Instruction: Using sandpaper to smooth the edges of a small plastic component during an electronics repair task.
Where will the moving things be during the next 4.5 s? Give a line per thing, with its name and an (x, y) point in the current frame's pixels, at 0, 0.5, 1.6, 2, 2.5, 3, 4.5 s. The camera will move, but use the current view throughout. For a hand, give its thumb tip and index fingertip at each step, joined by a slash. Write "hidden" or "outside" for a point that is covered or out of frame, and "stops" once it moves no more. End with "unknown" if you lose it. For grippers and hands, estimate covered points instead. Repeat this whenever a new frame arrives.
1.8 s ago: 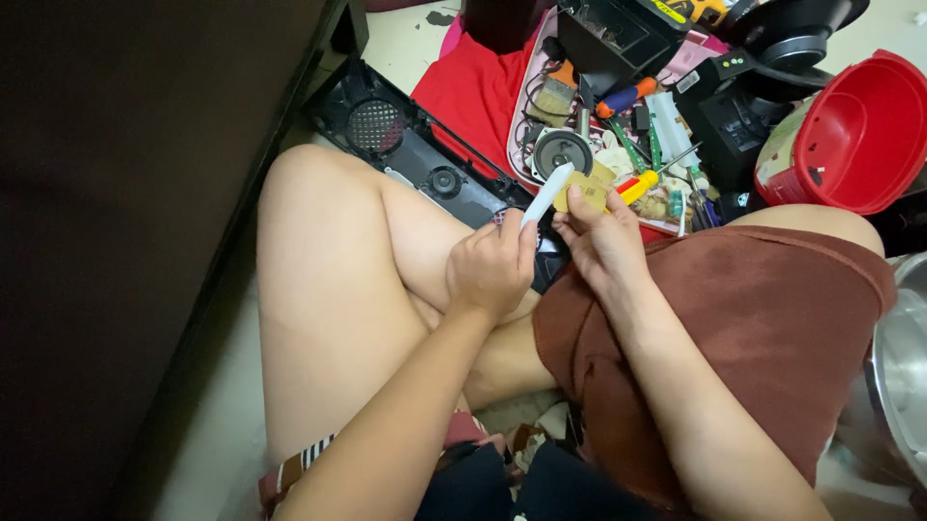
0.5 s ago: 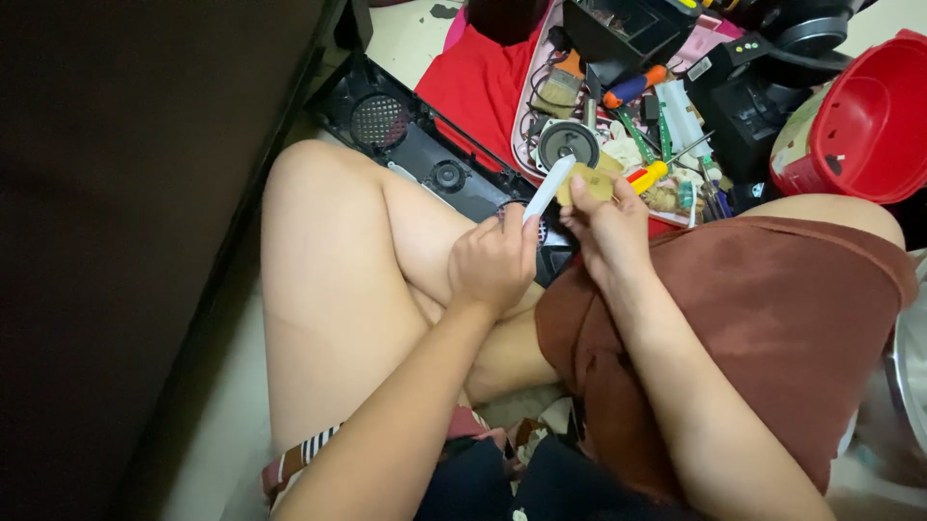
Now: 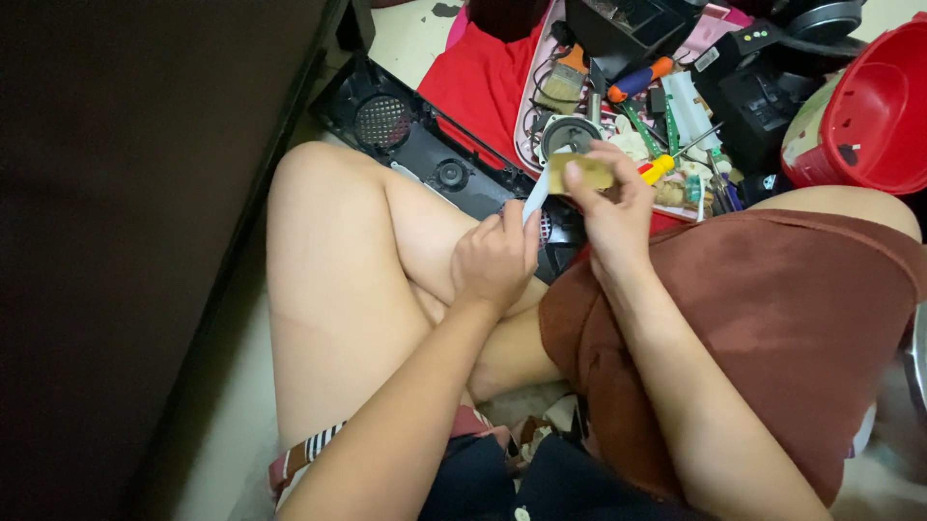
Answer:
pale gray plastic strip: (542, 190) (548, 200) (550, 213) (553, 217) (550, 220) (529, 232) (524, 199)
small yellow sandpaper piece: (581, 174) (584, 170) (571, 182) (574, 182) (583, 184) (548, 193) (530, 222)
left hand: (538, 214)/(516, 216) (547, 222)/(518, 219) (550, 226)/(529, 222) (554, 228)/(532, 221) (558, 228)/(537, 206) (554, 229)/(530, 203) (529, 229)/(503, 209)
right hand: (569, 166)/(585, 158) (576, 161)/(587, 151) (562, 179)/(577, 173) (567, 175)/(575, 165) (574, 171)/(583, 169) (541, 183)/(542, 183) (523, 207)/(533, 214)

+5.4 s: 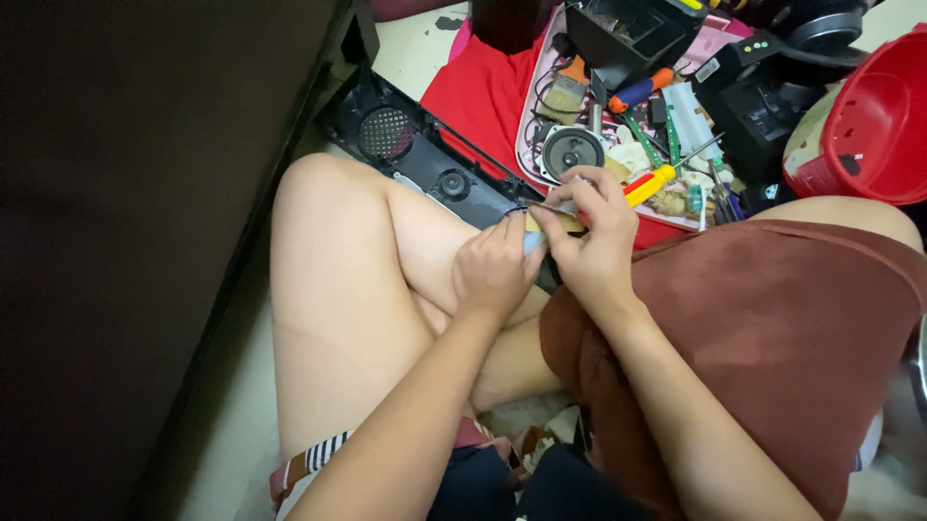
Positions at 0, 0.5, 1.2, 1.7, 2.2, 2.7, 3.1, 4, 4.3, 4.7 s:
pale gray plastic strip: (537, 229) (558, 209) (521, 195) (550, 225) (552, 227) (545, 223) (540, 230) (528, 222) (531, 222) (519, 216)
small yellow sandpaper piece: (553, 219) (623, 182) (537, 229) (574, 200) (569, 197) (570, 189) (556, 197) (560, 195) (573, 185) (552, 195)
left hand: (536, 239)/(521, 225) (542, 230)/(526, 230) (535, 247)/(515, 243) (547, 256)/(521, 255) (547, 261)/(523, 256) (545, 245)/(520, 257) (551, 249)/(523, 259) (541, 238)/(520, 256) (557, 234)/(523, 259) (513, 198)/(520, 247)
right hand: (534, 203)/(549, 206) (634, 170)/(642, 173) (508, 232)/(521, 214) (546, 188)/(566, 177) (549, 189)/(564, 182) (540, 185)/(553, 168) (530, 198)/(542, 185) (542, 188)/(550, 173) (564, 176)/(571, 162) (544, 193)/(557, 160)

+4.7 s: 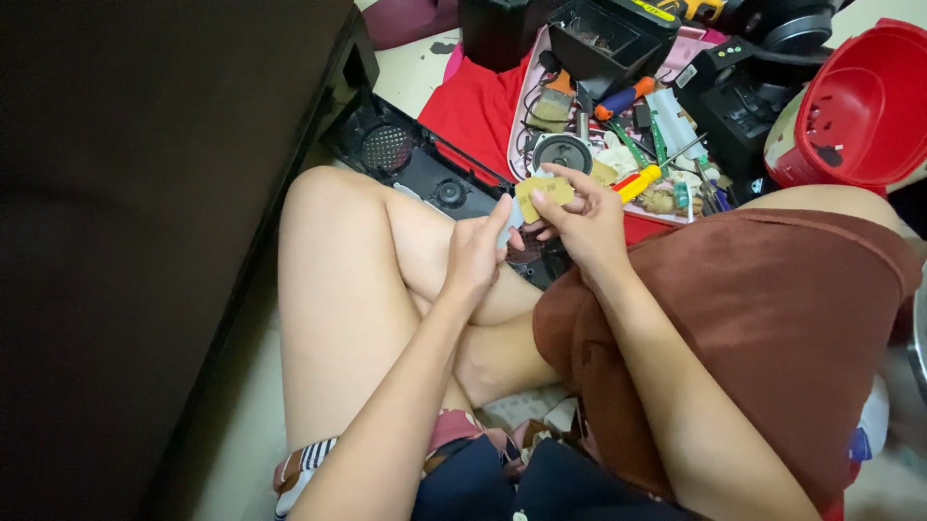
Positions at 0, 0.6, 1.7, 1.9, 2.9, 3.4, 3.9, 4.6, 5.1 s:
pale gray plastic strip: (514, 217) (536, 211) (491, 213) (487, 211) (530, 218) (529, 214) (543, 218) (500, 200) (528, 220)
small yellow sandpaper piece: (545, 197) (566, 179) (533, 202) (530, 200) (559, 189) (530, 207) (566, 182) (517, 227) (551, 197)
left hand: (507, 200)/(517, 247) (508, 205)/(526, 252) (527, 212)/(514, 206) (513, 199)/(510, 198) (549, 241)/(542, 243) (534, 249)/(525, 259) (522, 203)/(551, 235) (463, 182)/(511, 199) (500, 188)/(539, 222)
right hand: (537, 195)/(548, 165) (563, 172)/(563, 183) (532, 196)/(532, 197) (531, 194)/(531, 197) (526, 196)/(554, 171) (520, 209)/(528, 196) (564, 177)/(567, 174) (500, 222)/(501, 206) (544, 190)/(549, 177)

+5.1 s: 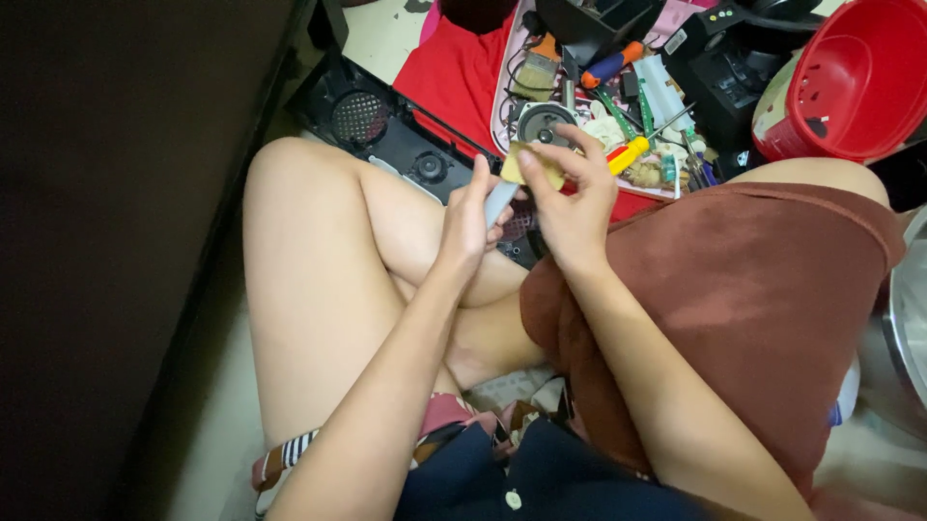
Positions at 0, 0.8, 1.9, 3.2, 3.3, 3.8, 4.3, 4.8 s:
pale gray plastic strip: (505, 191) (509, 175) (503, 168) (501, 191) (491, 191) (502, 187) (500, 175) (513, 188)
small yellow sandpaper piece: (530, 166) (520, 180) (503, 188) (531, 159) (507, 173) (535, 157) (510, 189) (573, 141)
left hand: (475, 156)/(517, 193) (484, 159)/(505, 193) (462, 161)/(491, 184) (463, 146)/(528, 193) (456, 147)/(514, 195) (478, 147)/(529, 192) (463, 148)/(521, 183) (506, 176)/(527, 184)
right hand: (522, 158)/(527, 144) (505, 177)/(519, 167) (491, 182)/(501, 173) (530, 147)/(540, 149) (504, 165)/(514, 160) (532, 150)/(544, 151) (502, 186)/(512, 175) (586, 139)/(596, 131)

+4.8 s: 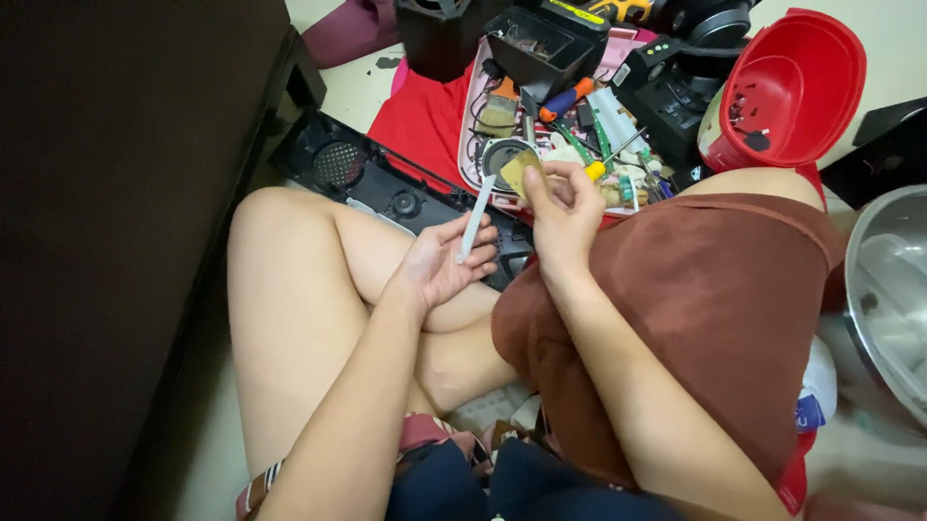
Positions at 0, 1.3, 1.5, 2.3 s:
pale gray plastic strip: (477, 219) (468, 197) (481, 211) (484, 221)
small yellow sandpaper piece: (523, 174) (478, 233) (500, 213) (488, 220)
left hand: (469, 209)/(489, 215) (449, 196)/(481, 187) (456, 201)/(490, 200) (462, 207)/(493, 217)
right hand: (533, 171)/(543, 163) (468, 229)/(480, 216) (500, 202)/(512, 197) (489, 216)/(503, 211)

